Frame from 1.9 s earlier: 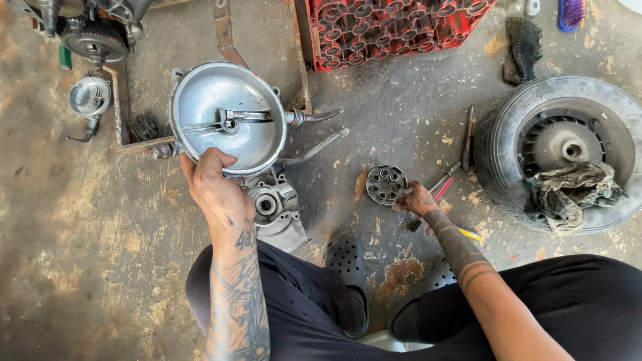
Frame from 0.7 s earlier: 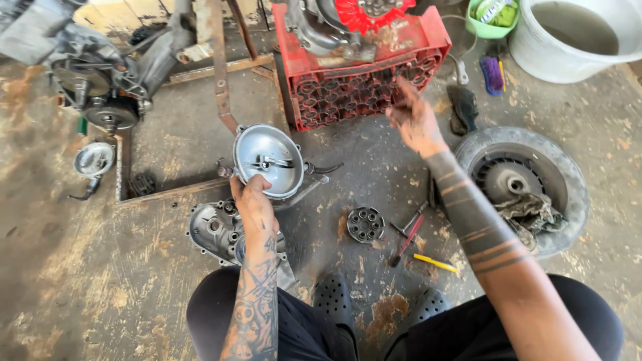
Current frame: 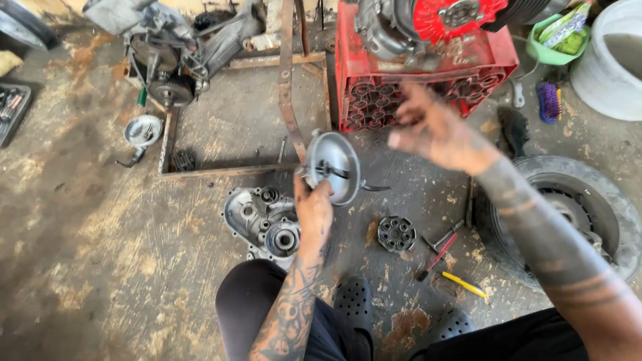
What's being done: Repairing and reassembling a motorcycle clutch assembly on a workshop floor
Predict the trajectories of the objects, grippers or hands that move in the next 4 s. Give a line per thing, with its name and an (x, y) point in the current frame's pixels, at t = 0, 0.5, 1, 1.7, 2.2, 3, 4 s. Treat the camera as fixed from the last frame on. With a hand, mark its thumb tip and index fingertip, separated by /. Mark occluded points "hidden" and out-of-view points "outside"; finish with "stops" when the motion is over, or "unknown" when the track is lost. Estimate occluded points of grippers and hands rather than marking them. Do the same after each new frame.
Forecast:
round silver clutch cover with lever: (333, 168) (405, 195) (415, 195) (423, 180) (433, 192) (404, 169) (380, 156)
left hand: (331, 190)/(319, 167) (401, 207)/(397, 194) (410, 203)/(405, 195) (394, 201)/(392, 179) (391, 188)/(387, 175) (383, 172)/(388, 166) (368, 167)/(359, 158)
right hand: (380, 141)/(397, 79) (429, 171)/(419, 165) (431, 172)/(425, 169) (451, 168)/(450, 164) (456, 179)/(455, 178) (478, 204)/(476, 200) (451, 292)/(464, 278)

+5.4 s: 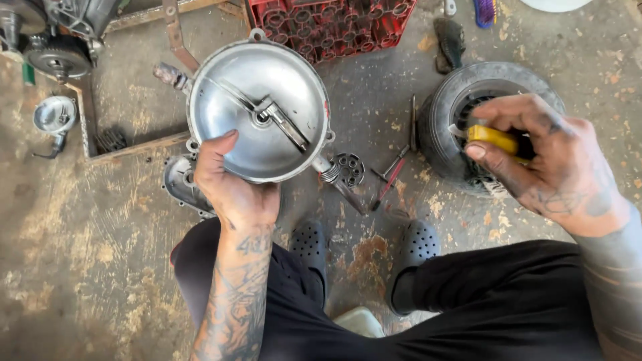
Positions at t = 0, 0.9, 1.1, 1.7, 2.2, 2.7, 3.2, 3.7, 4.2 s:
round silver clutch cover with lever: (259, 111) (340, 117) (343, 121) (341, 125) (343, 128) stops
yellow utility knife: (496, 139) (428, 133) (429, 136) (426, 142) stops
left hand: (227, 142)/(233, 108) (309, 139)/(317, 115) (311, 141)/(319, 117) (310, 145)/(316, 119) (312, 148)/(319, 122) (313, 150)/(320, 130) stops
right hand: (472, 156)/(481, 116) (413, 157)/(420, 105) (414, 159)/(418, 110) (412, 163)/(409, 117) (416, 160)/(413, 119) (416, 160)/(416, 120) (417, 159)/(414, 120) (420, 152)/(409, 129) (417, 159)/(416, 126)

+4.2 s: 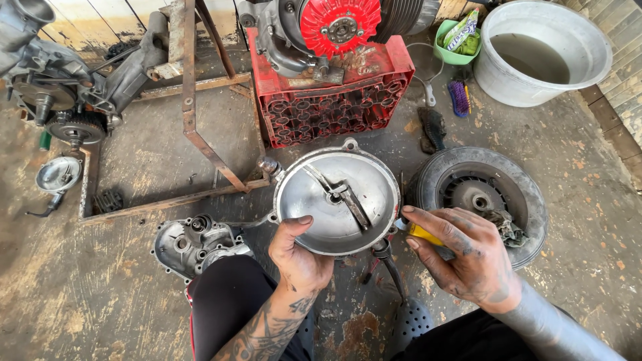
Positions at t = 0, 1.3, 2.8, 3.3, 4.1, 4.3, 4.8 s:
left hand: (302, 224)/(312, 199) (304, 236)/(313, 206) (305, 234)/(312, 217) (310, 239)/(311, 240) (309, 237)/(310, 235) (306, 235)/(313, 218) (308, 237)/(311, 236)
right hand: (411, 243)/(409, 210) (409, 242)/(404, 216) (410, 243)/(410, 213) (415, 240)/(406, 217) (421, 232)/(416, 211) (414, 240)/(412, 214) (414, 243)/(414, 215)

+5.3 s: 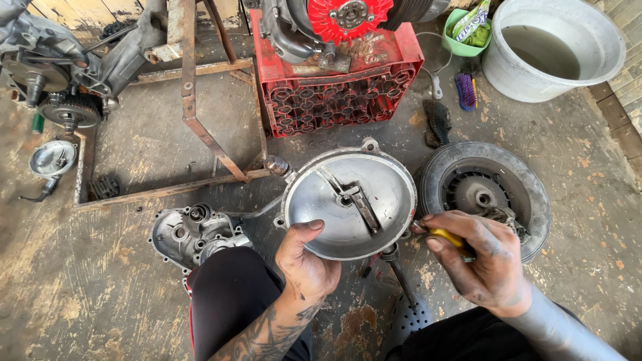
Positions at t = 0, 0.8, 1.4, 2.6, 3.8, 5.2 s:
round silver clutch cover with lever: (350, 204) (361, 209) (362, 210) (361, 207) (362, 206) (357, 201)
yellow utility knife: (446, 238) hidden hidden hidden hidden (470, 210)
left hand: (313, 231)/(314, 227) (321, 222)/(326, 216) (332, 230)/(339, 231) (325, 223)/(330, 226) (343, 238)/(342, 225) (318, 216)/(326, 209)
right hand: (427, 244)/(431, 223) (436, 233)/(435, 221) (427, 237)/(425, 223) (423, 235)/(427, 225) (419, 229)/(429, 224) (440, 214)/(454, 205)

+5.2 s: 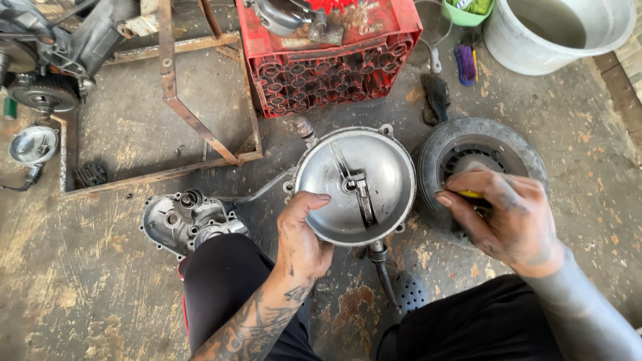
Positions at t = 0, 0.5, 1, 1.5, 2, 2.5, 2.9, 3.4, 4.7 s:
round silver clutch cover with lever: (354, 187) (354, 190) (358, 182) (359, 181) (354, 181) (365, 185) (372, 191) (378, 194) (335, 177)
yellow utility knife: (471, 196) (456, 208) (442, 220) (428, 230) (458, 210) (398, 199) (418, 210) hidden (480, 196)
left hand: (314, 203)/(322, 195) (316, 202)/(328, 192) (317, 193)/(330, 186) (322, 193)/(328, 186) (317, 193)/(325, 184) (340, 205)/(341, 161) (344, 209)/(350, 164) (353, 203)/(364, 163) (287, 192)/(299, 172)
right hand: (441, 200)/(456, 190) (419, 221)/(409, 208) (417, 214)/(413, 216) (410, 210)/(410, 207) (432, 201)/(445, 204) (402, 203)/(394, 186) (404, 215)/(391, 202) (391, 246)/(385, 240) (468, 175)/(463, 151)

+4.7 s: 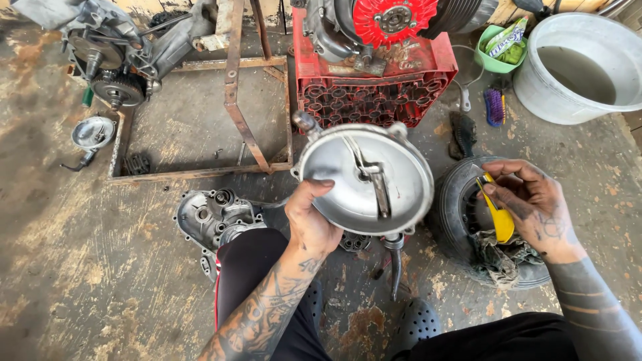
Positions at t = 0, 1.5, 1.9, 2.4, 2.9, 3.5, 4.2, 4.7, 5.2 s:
round silver clutch cover with lever: (365, 179) (364, 166) (357, 164) (368, 164) (380, 173) (372, 179) (359, 178) (358, 177) (369, 159)
yellow utility knife: (499, 214) (496, 231) (485, 235) (490, 231) (491, 231) (494, 243) (483, 255) (479, 259) (488, 228)
left hand: (321, 187)/(332, 172) (351, 214)/(346, 225) (353, 220)/(346, 191) (352, 229)/(359, 224) (362, 227)/(363, 234) (350, 226)/(349, 233) (331, 212)/(334, 225) (331, 209)/(333, 216) (356, 186)/(363, 167)
right hand: (489, 192)/(485, 170) (512, 211)/(481, 212) (497, 228)/(477, 202) (510, 214)/(475, 210) (517, 217)/(482, 206) (499, 257)/(488, 220) (449, 273)/(468, 230) (443, 276)/(458, 234) (463, 221)/(458, 213)

